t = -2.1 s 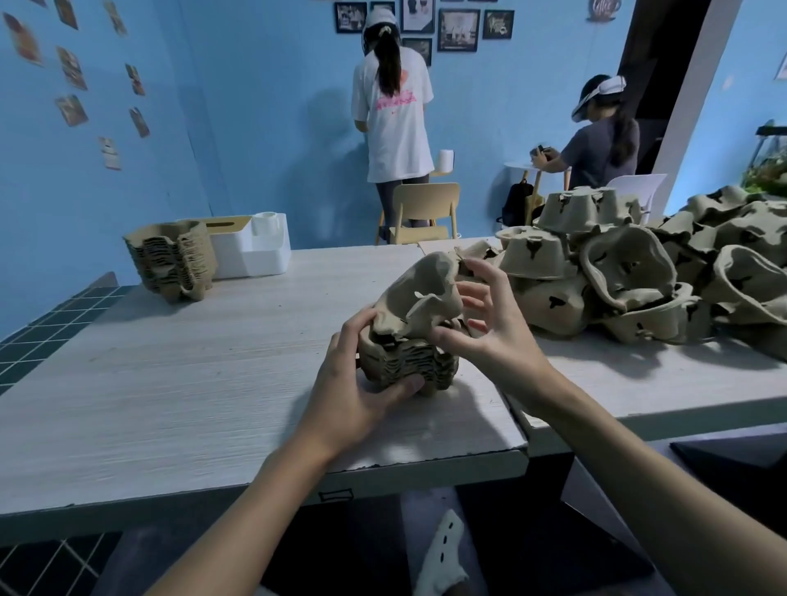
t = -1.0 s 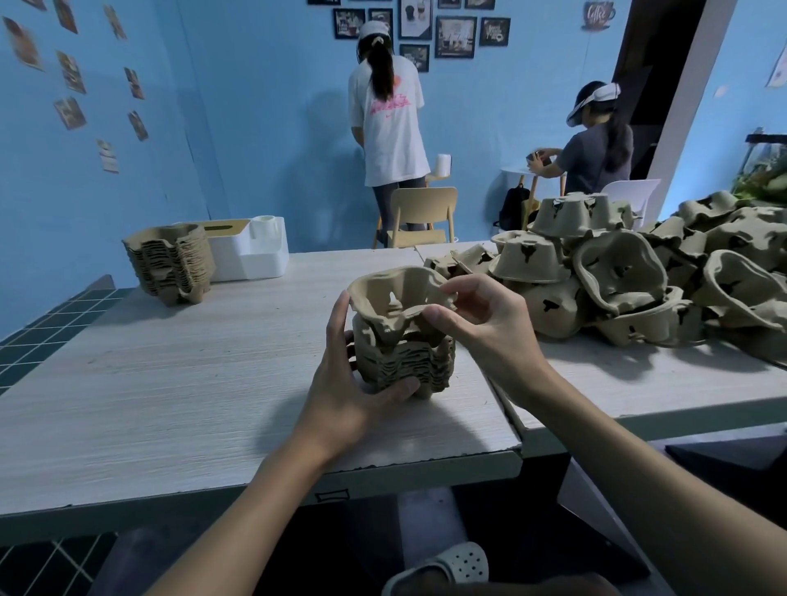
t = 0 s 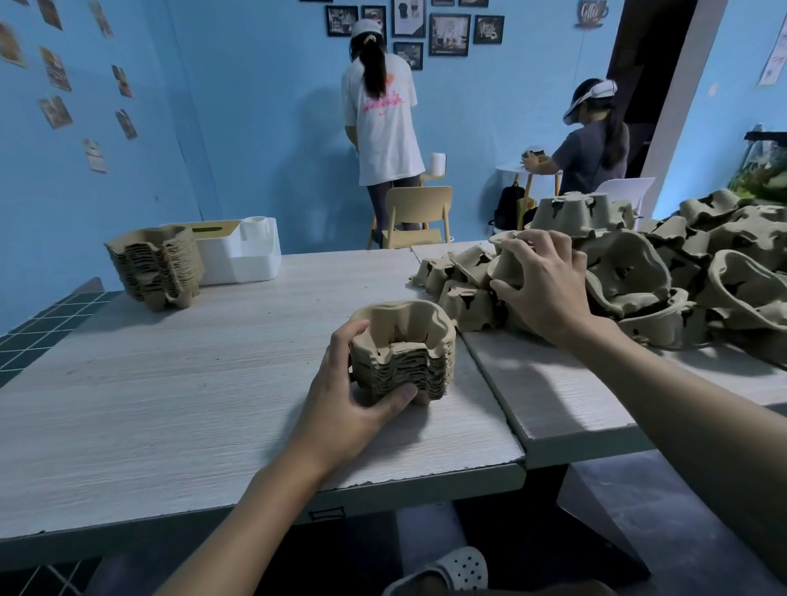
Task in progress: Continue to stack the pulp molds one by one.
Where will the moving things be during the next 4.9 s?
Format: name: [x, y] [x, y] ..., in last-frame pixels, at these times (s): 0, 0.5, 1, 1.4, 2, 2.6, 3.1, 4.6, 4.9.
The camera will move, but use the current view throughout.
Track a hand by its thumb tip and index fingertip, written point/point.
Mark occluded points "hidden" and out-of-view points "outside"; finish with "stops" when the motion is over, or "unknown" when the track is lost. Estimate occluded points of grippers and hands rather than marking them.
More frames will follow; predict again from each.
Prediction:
stack of nested pulp molds: [402, 351] [402, 351] [404, 350] [402, 351] [402, 351] [393, 350] [395, 355] [381, 344] [381, 345]
brown pulp mold: [519, 259] [517, 256] [522, 247] [467, 260] [492, 341] [501, 277] [394, 323] hidden hidden
brown pulp mold: [467, 306] [467, 306] [467, 306] [467, 306] [467, 306] [467, 306] hidden [450, 295] [449, 294]
left hand: [420, 393]/[375, 322] [417, 392]/[375, 322] [419, 394]/[374, 321] [416, 392]/[377, 329] [414, 393]/[376, 331] [406, 387]/[365, 327] [406, 388]/[325, 297] [399, 378]/[356, 331] [398, 377]/[355, 328]
right hand: [495, 284]/[504, 247] [510, 290]/[517, 289] [523, 264]/[525, 253] [494, 256]/[497, 255] [511, 344]/[509, 334] [512, 318]/[522, 301] [453, 314]/[445, 297] [436, 323]/[453, 295] [449, 312]/[467, 318]

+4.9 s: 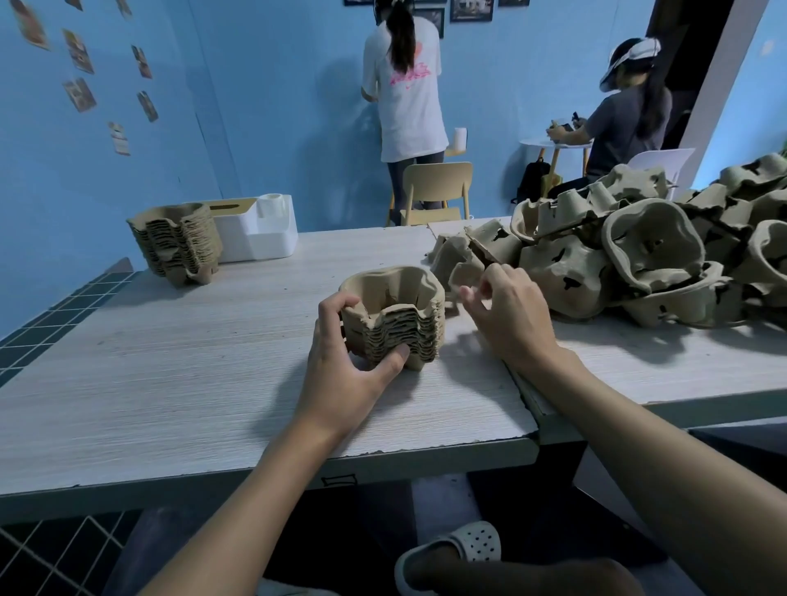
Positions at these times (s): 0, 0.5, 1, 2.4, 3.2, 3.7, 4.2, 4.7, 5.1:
stack of nested pulp molds: [392, 317] [388, 315] [388, 314] [388, 312] [388, 312] [369, 322] [362, 324] stops
brown pulp mold: [464, 269] [452, 274] [473, 239] [387, 285] hidden hidden hidden hidden hidden
brown pulp mold: [493, 240] [493, 240] [493, 240] [493, 240] [491, 227] [464, 296] [452, 294] [445, 268] [362, 241]
left hand: [409, 350]/[366, 301] [407, 348]/[362, 300] [406, 347]/[360, 301] [404, 347]/[364, 290] [405, 348]/[362, 297] [380, 358]/[341, 309] [372, 362]/[328, 308] [372, 360]/[327, 305] [371, 361]/[311, 293]
right hand: [464, 287]/[482, 293] [475, 298]/[470, 276] [469, 261]/[491, 239] [458, 278]/[462, 268] [468, 274]/[474, 246] [500, 262]/[471, 259] [436, 336]/[433, 313] [465, 284]/[461, 284] [410, 270]/[399, 267]

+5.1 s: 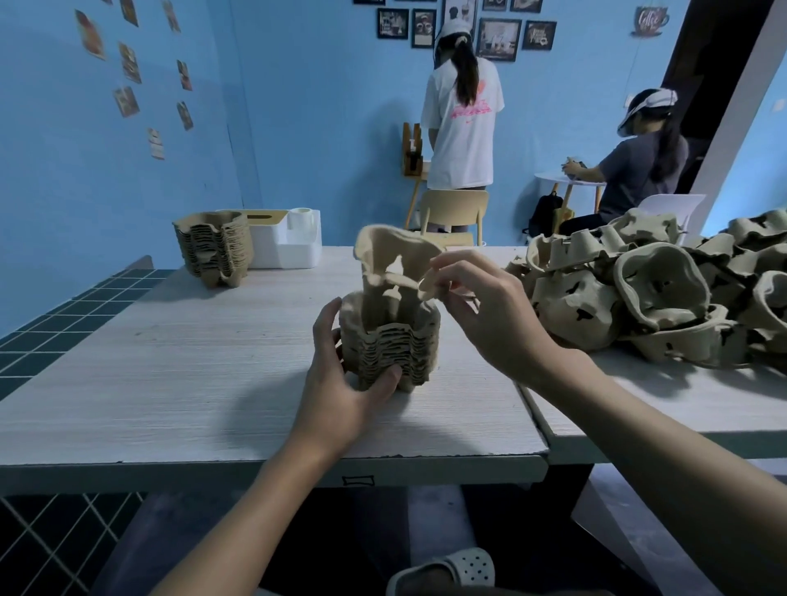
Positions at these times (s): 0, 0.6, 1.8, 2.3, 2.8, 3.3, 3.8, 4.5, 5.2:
stack of nested pulp molds: [390, 340] [388, 332] [376, 320] [377, 320] [377, 323] [376, 323] [388, 326] [392, 335] [394, 329]
brown pulp mold: [398, 261] [387, 303] hidden hidden hidden hidden hidden hidden hidden
brown pulp mold: [471, 272] [471, 272] [462, 272] [447, 284] [450, 294] [478, 315] [435, 247] [391, 285] [393, 299]
left hand: [396, 371]/[349, 303] [394, 370]/[363, 318] [384, 356]/[353, 301] [386, 357]/[351, 301] [386, 353]/[348, 300] [385, 355]/[347, 302] [391, 357]/[361, 311] [394, 358]/[340, 292] [395, 359]/[342, 287]
right hand: [440, 290]/[431, 286] [465, 306]/[452, 286] [457, 281]/[458, 263] [445, 280]/[456, 273] [451, 302]/[474, 257] [460, 323]/[479, 296] [436, 263]/[458, 247] [406, 288]/[409, 269] [412, 310]/[417, 272]

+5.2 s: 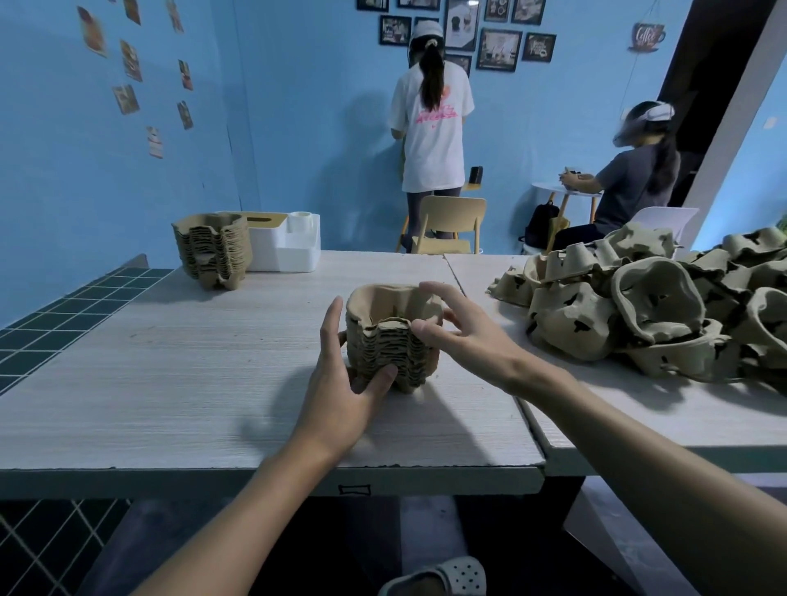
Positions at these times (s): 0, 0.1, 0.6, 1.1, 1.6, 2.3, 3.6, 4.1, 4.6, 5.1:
stack of nested pulp molds: [393, 338] [399, 339] [460, 340] [459, 340] [459, 341] [459, 343] [461, 350] [460, 350] [460, 352] [461, 343]
brown pulp mold: [572, 262] [572, 262] [572, 262] [572, 262] [586, 233] [497, 255] [455, 292] [469, 288] [462, 292] [461, 296]
left hand: [394, 368]/[343, 295] [400, 370]/[358, 296] [461, 375]/[433, 309] [459, 377]/[430, 310] [459, 378]/[430, 311] [463, 379]/[431, 311] [468, 379]/[425, 310] [469, 377]/[423, 301] [460, 376]/[423, 297] [472, 375]/[407, 292]
right hand: [412, 319]/[417, 281] [419, 322]/[420, 285] [530, 301]/[523, 290] [588, 290]/[588, 292] [588, 275]/[591, 244] [498, 287]/[524, 216] [473, 312]/[481, 256] [474, 309]/[509, 262] [474, 313]/[497, 254] [478, 320]/[490, 288]

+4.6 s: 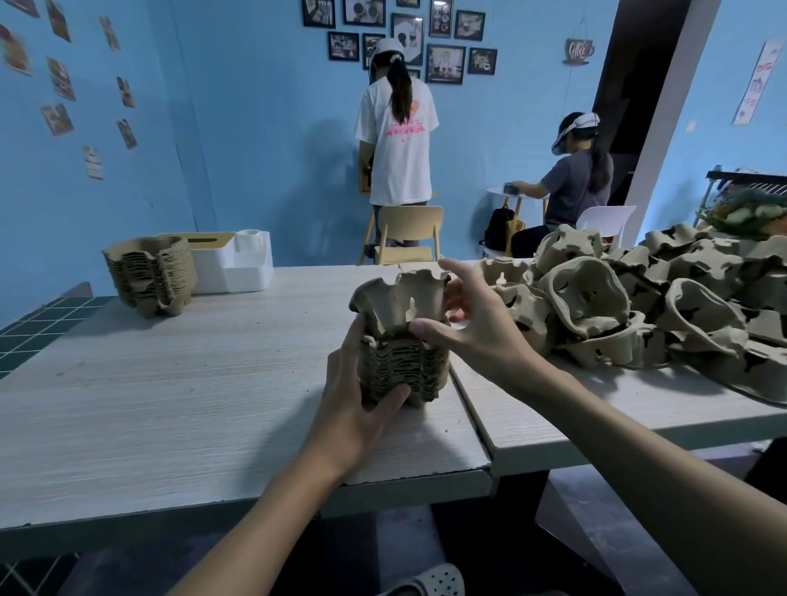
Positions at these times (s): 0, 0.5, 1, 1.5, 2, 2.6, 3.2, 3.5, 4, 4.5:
stack of nested pulp molds: [403, 362] [401, 354] [403, 350] [402, 349] [402, 349] [398, 351] [391, 354] [386, 357] [388, 359] [386, 365]
brown pulp mold: [529, 318] [529, 318] [529, 318] [529, 318] [529, 318] [519, 331] [481, 362] [479, 362] [459, 288] [384, 327]
left hand: [406, 386]/[362, 311] [415, 385]/[346, 307] [408, 385]/[363, 313] [409, 387]/[363, 315] [407, 388]/[369, 319] [404, 389]/[367, 325] [396, 395]/[356, 330] [394, 396]/[356, 335] [398, 398]/[353, 332] [403, 403]/[333, 319]
right hand: [411, 323]/[431, 264] [416, 330]/[426, 298] [452, 327]/[454, 309] [536, 317]/[537, 311] [559, 326]/[564, 317] [497, 341]/[477, 313] [500, 395]/[492, 353] [508, 390]/[498, 365] [485, 311]/[485, 298] [410, 336]/[413, 320]

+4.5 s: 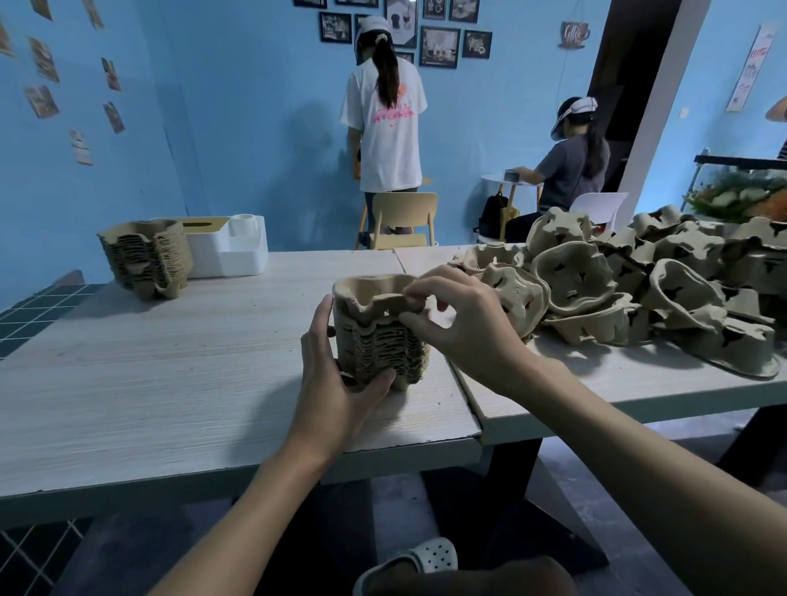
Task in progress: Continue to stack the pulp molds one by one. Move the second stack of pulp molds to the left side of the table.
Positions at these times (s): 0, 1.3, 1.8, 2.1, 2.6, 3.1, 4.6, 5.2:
stack of nested pulp molds: [381, 340] [384, 331] [384, 332] [384, 331] [384, 331] [384, 327] [109, 168] [132, 211]
brown pulp mold: [514, 301] [500, 301] [487, 329] [484, 289] [376, 254] [384, 285] hidden hidden
left hand: [398, 376]/[330, 296] [391, 371]/[349, 305] [391, 373]/[348, 305] [391, 373]/[348, 304] [392, 373]/[344, 305] [392, 370]/[335, 304] [92, 171]/[62, 143] [118, 216]/[91, 188]
right hand: [404, 311]/[407, 297] [482, 285]/[501, 260] [467, 332]/[480, 326] [476, 295]/[478, 289] [414, 268]/[409, 265] [423, 300]/[408, 291] [120, 186]/[141, 148] [139, 216]/[167, 198]

